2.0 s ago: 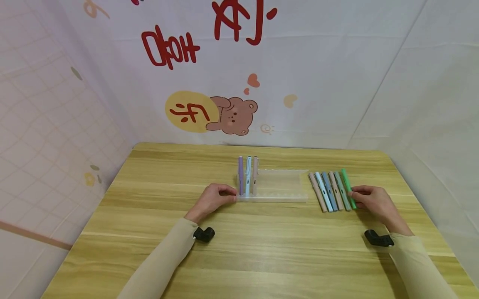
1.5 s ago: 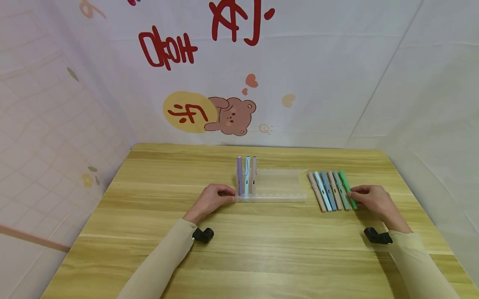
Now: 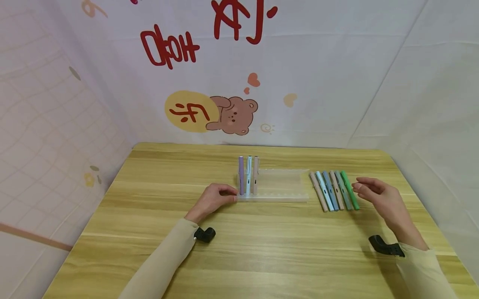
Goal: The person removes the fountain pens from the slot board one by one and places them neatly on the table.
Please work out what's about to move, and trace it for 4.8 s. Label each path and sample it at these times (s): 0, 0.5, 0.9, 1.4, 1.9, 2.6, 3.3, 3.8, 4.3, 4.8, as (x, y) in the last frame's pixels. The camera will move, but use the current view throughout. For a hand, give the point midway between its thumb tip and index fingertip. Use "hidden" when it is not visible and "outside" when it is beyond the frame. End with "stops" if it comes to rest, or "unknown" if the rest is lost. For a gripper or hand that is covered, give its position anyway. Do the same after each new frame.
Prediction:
right hand: (359, 184) (345, 184) (325, 187) (299, 191) (285, 190) (264, 185) (255, 184) (256, 183) (256, 178) (256, 176)

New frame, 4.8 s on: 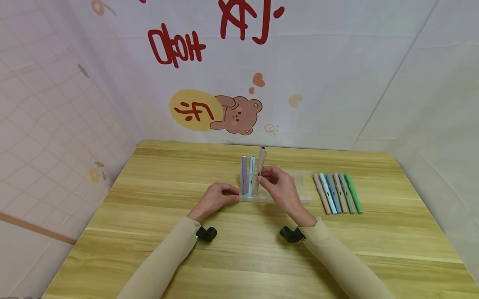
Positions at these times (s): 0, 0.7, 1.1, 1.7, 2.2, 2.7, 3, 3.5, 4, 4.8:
beige fountain pen: (260, 169) (271, 167) (283, 165) (301, 166) (316, 166) (335, 167) (344, 168) (359, 167) (370, 173) (374, 177)
right hand: (258, 176) (269, 175) (280, 174) (300, 173) (316, 172) (334, 173) (344, 174) (358, 175) (371, 178) (374, 183)

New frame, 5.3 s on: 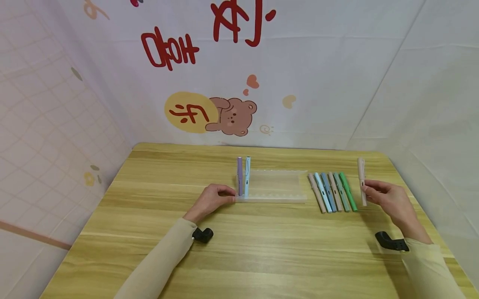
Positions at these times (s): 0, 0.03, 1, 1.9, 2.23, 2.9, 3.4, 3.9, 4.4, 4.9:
beige fountain pen: (363, 182) (363, 183) (354, 190) (353, 191) (350, 191) (344, 188) stops
right hand: (367, 186) (366, 186) (362, 193) (359, 194) (361, 194) (367, 189) (343, 184) (306, 186) (280, 188) (265, 187)

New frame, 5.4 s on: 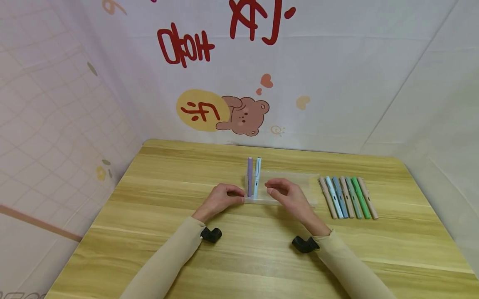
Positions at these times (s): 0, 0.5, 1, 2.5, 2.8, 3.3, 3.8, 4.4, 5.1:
light blue fountain pen: (257, 178) (257, 178) (258, 178) (273, 171) (281, 170) (299, 169) (316, 172) (341, 176) (365, 181)
right hand: (268, 187) (262, 184) (258, 185) (272, 178) (280, 177) (299, 177) (316, 179) (342, 183) (364, 187)

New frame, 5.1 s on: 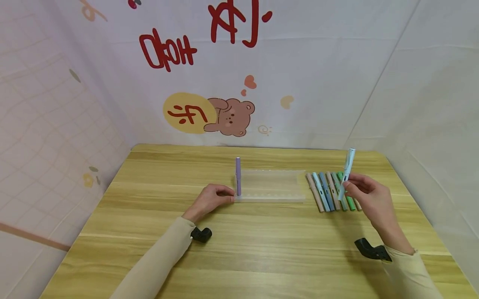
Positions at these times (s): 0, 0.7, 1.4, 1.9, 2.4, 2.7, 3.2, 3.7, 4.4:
light blue fountain pen: (347, 174) (363, 179) (368, 179) (365, 181) (363, 185) (361, 189) stops
right hand: (347, 181) (365, 184) (372, 183) (369, 184) (368, 189) (367, 193) stops

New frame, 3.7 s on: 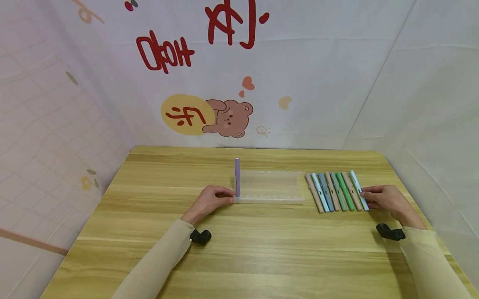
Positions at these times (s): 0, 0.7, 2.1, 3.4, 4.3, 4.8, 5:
right hand: (365, 194) (368, 194) (313, 184) (250, 190) (238, 185) stops

